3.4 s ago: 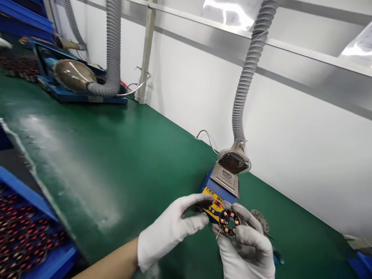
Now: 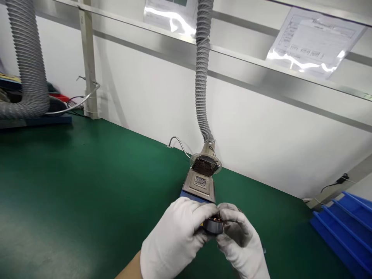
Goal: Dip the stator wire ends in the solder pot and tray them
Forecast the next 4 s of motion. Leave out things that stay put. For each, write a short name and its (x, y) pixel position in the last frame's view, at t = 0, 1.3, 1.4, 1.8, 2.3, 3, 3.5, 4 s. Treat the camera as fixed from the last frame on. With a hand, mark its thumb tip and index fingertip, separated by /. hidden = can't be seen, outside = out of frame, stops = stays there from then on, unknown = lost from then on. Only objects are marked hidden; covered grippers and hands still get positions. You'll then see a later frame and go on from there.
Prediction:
copper-wound stator: (214, 224) (216, 226) (214, 225) (215, 222) (223, 225) (220, 217) (223, 224) (216, 227)
left hand: (214, 223)/(221, 216) (219, 244)/(228, 216) (223, 231)/(228, 224) (215, 222)/(217, 216) (225, 243)/(231, 219) (209, 224)/(212, 228) (197, 194)/(200, 192) (214, 214)/(209, 194)
right hand: (221, 235)/(223, 215) (225, 217)/(215, 207) (221, 218)/(212, 206) (218, 215)/(211, 206) (230, 216)/(212, 212) (216, 223)/(221, 207) (208, 223)/(225, 225) (208, 226)/(221, 230)

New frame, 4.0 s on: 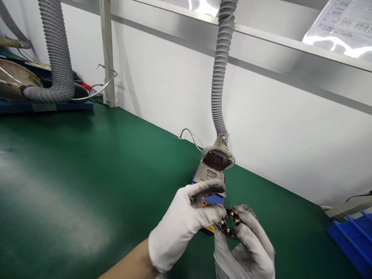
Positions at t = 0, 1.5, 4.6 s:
copper-wound stator: (229, 222) (219, 170) (225, 187)
right hand: (221, 220)/(238, 227) (211, 169)/(215, 170) (229, 179)/(222, 180)

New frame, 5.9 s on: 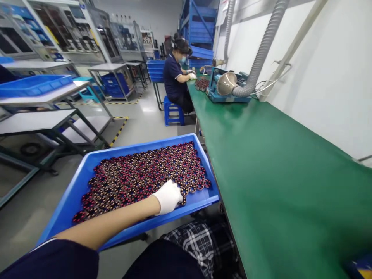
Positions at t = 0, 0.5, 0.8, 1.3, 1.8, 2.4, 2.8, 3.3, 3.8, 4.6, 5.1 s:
left hand: (178, 201)/(177, 202) outside outside unknown

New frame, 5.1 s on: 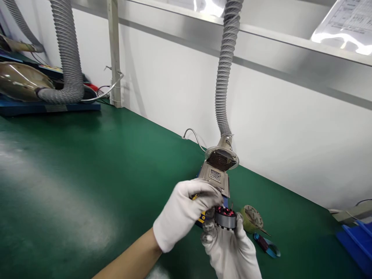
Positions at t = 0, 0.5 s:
red-wound stator: (225, 217) (231, 211)
left hand: (221, 192)/(220, 201) (222, 206)/(226, 209)
right hand: (242, 210)/(218, 205) (232, 219)/(236, 202)

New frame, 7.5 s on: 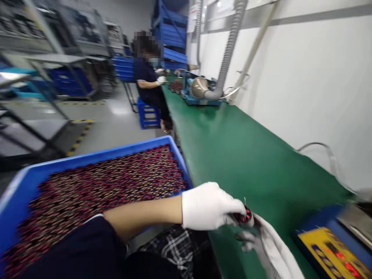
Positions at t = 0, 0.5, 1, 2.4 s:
red-wound stator: (244, 216) (167, 202) hidden hidden
left hand: (235, 219)/(240, 215) (164, 205)/(167, 205) (241, 236)/(241, 234) outside

